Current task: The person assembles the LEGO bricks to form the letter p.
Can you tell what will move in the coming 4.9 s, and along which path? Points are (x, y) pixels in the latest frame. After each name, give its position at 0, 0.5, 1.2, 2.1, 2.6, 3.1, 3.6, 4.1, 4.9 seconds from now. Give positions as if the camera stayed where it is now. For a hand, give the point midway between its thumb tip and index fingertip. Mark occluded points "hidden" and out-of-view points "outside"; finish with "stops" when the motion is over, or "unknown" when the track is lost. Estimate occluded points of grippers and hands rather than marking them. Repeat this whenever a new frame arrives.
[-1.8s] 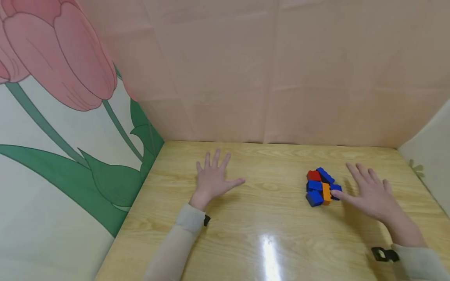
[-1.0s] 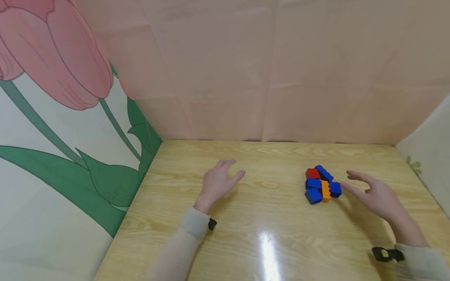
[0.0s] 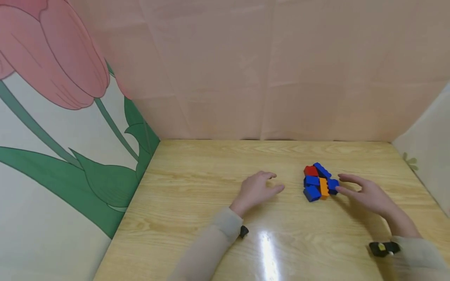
small blue square brick: (312, 194) (312, 194) (313, 193) (316, 196) (316, 197) (306, 191) (289, 181) (273, 177) (269, 179)
left hand: (289, 181) (309, 188) (320, 192) (324, 197) (324, 196) (316, 191) (298, 180) (281, 177) (277, 179)

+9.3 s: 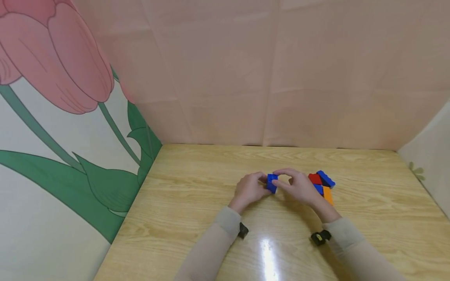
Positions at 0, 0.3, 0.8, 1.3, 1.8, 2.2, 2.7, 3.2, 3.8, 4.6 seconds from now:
right hand: (282, 177) (285, 175) (303, 172) (327, 171) (339, 174) (338, 178) (337, 180) (338, 181) (340, 180) (338, 174)

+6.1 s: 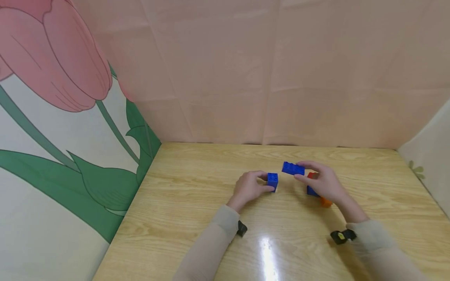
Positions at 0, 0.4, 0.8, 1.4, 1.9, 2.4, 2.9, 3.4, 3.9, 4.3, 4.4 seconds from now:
long blue brick: (293, 169) (285, 171) (280, 174) stops
right hand: (305, 170) (296, 172) (291, 175) (289, 176) (290, 176) (289, 177) (289, 177) (297, 172) (313, 165) (321, 165) (322, 165)

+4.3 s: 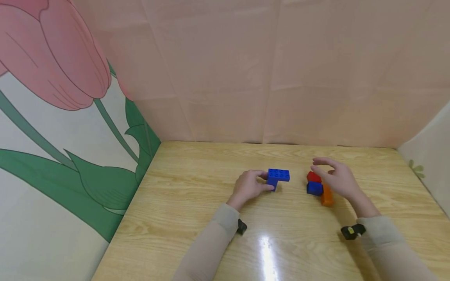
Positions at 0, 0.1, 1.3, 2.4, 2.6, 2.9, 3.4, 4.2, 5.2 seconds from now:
red square brick: (314, 177) (314, 177) (315, 175) (312, 169) (310, 168) (304, 164) (296, 163) (280, 167) (276, 168)
right hand: (321, 164) (322, 165) (318, 174) (319, 167) (319, 165) (314, 163) (305, 162) (290, 167) (285, 167)

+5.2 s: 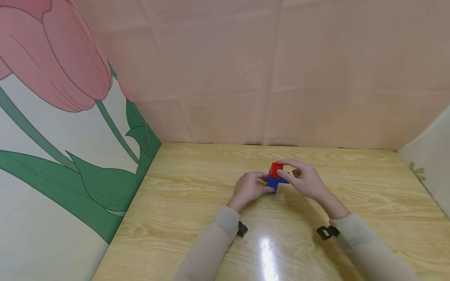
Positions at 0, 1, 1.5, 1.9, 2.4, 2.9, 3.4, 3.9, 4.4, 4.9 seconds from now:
small blue brick: (315, 191) (315, 191) (315, 191) (315, 191) (315, 191) (315, 191) (316, 191) (315, 190) (316, 187) (312, 179)
right hand: (286, 168) (283, 169) (283, 169) (293, 164) (312, 170) (327, 182) (325, 191) (325, 192) (324, 188) (319, 179)

